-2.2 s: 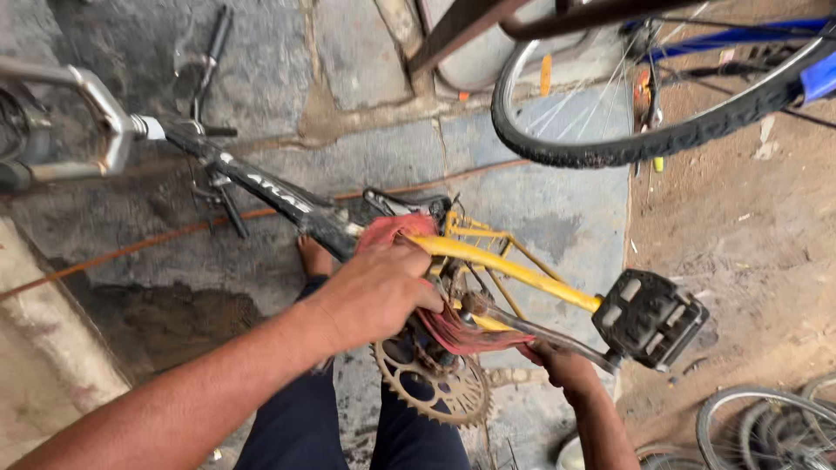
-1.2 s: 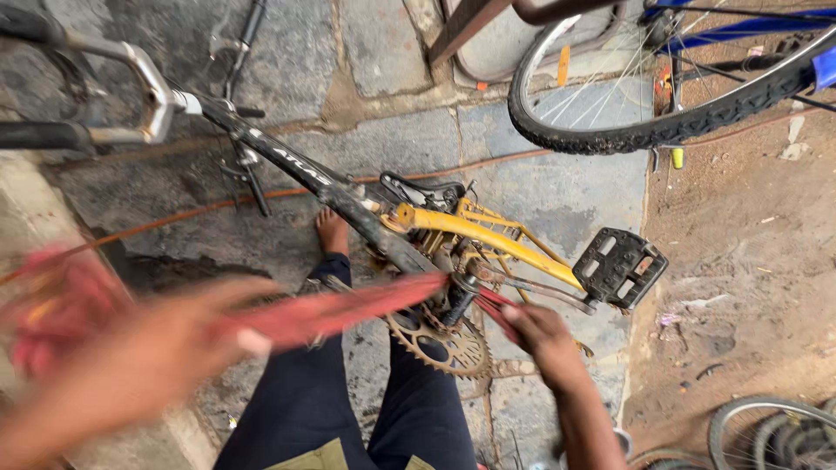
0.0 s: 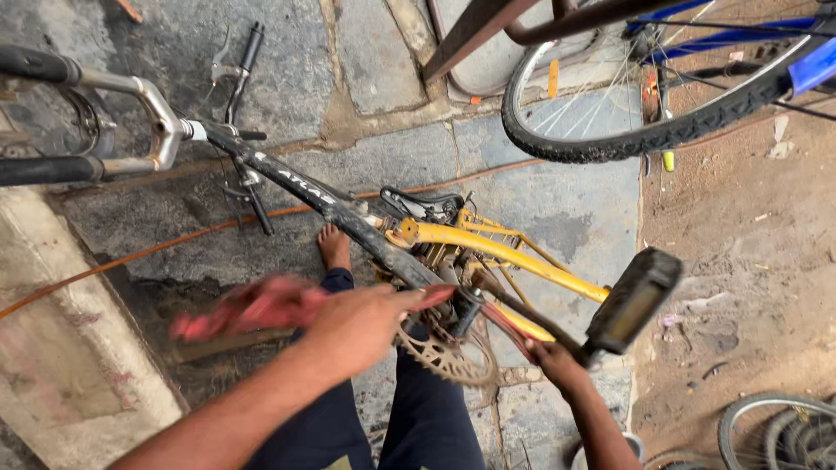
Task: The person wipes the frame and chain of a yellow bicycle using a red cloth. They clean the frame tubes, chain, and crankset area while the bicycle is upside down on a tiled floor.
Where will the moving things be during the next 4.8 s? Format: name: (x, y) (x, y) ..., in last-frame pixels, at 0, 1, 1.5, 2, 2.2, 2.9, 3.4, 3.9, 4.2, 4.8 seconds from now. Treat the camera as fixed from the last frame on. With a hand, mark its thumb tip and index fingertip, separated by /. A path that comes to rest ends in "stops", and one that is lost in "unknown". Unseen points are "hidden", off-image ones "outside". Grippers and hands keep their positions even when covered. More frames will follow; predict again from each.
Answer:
red cloth: (287, 305) (301, 254) (373, 256) (365, 272) (331, 314) (417, 332) (245, 274) (258, 316) (308, 341) (272, 300)
rusty bicycle chain: hidden hidden hidden hidden hidden hidden hidden (461, 367) (453, 362) (368, 330)
left hand: (376, 319)/(401, 294) (361, 272)/(361, 267) (357, 243)/(347, 247) (347, 277)/(342, 286) (278, 356)/(282, 363) (349, 399)/(338, 389) (308, 410)/(295, 377) (297, 370)/(301, 337) (304, 383)/(311, 356) (313, 382)/(311, 360)
right hand: (521, 340)/(521, 347) (502, 312)/(513, 325) (493, 293)/(499, 298) (492, 293)/(500, 303) (485, 292)/(483, 298) (519, 352)/(530, 368) (430, 342)/(439, 290) (459, 352)/(468, 337) (464, 358)/(465, 345) (365, 407)/(344, 359)

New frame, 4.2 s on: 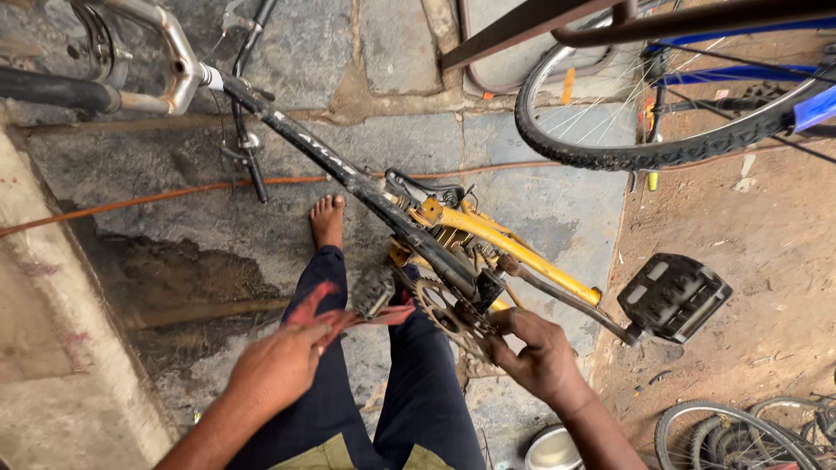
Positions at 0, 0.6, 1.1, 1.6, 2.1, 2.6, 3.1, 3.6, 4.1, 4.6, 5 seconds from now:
red cloth: (327, 313) (294, 268) (375, 379) (352, 264) (372, 310) (346, 308) (296, 235) (361, 281) (384, 279) (375, 285) (373, 274)
rusty bicycle chain: (481, 342) (412, 303) (430, 324) (458, 368) (511, 330) (465, 372) (484, 317) (423, 331) (400, 323) (419, 343) (400, 328)
left hand: (321, 355)/(328, 329) (331, 354)/(327, 332) (410, 321)/(405, 348) (416, 302)/(408, 334) (378, 294)/(365, 262) (354, 338)/(347, 326) (373, 312)/(362, 264) (391, 325)/(394, 262) (397, 318)/(383, 321) (406, 313)/(392, 276) (397, 313)/(398, 299)
right hand: (491, 339)/(495, 327) (403, 378)/(387, 329) (427, 396)/(415, 350) (477, 401)/(480, 368) (503, 370)/(506, 348) (460, 365)/(461, 356) (451, 338)/(459, 317) (408, 338)/(415, 328) (389, 360)/(394, 332) (421, 345)/(422, 327) (406, 327)/(400, 314)

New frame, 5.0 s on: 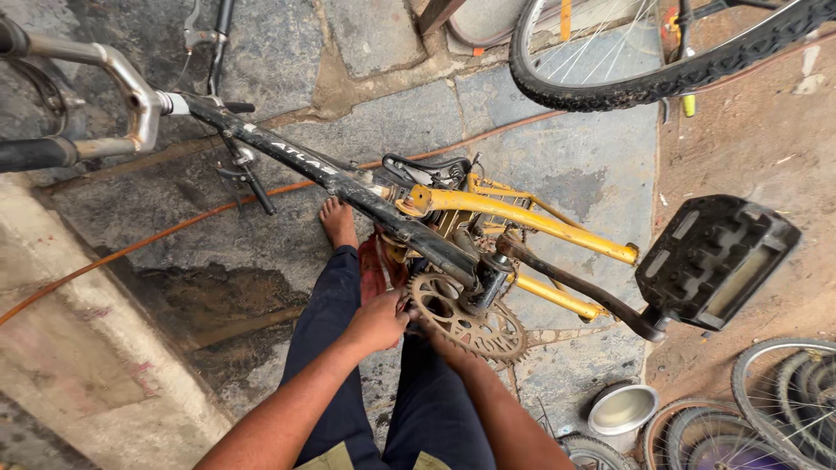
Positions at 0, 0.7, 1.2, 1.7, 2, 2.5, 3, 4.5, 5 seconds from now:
red cloth: (375, 272) (404, 296) (479, 336) (323, 316) (294, 225) (329, 248) (316, 245) (430, 390) (434, 350)
bicycle crankset with black pedals: (468, 319) (464, 317) (468, 314) (467, 313) (467, 313) (467, 313) (468, 314) (487, 344) (487, 344)
rusty bicycle chain: (418, 320) (520, 283) (528, 283) (539, 293) (530, 275) (504, 291) (535, 286) stops
left hand: (407, 308)/(407, 293) (443, 333)/(445, 315) (506, 368)/(501, 356) (311, 291)/(314, 280) (360, 292)/(365, 264) (320, 299)/(330, 264) (305, 311)/(299, 278) (447, 412)/(432, 406) (420, 379)/(412, 372)
right hand: (425, 317)/(418, 304) (502, 349)/(509, 327) (525, 345)/(533, 322) (561, 338)/(579, 320) (546, 304)/(532, 289) (492, 266)/(484, 251) (438, 338)/(429, 322) (488, 379)/(492, 370) (513, 404)/(522, 398)

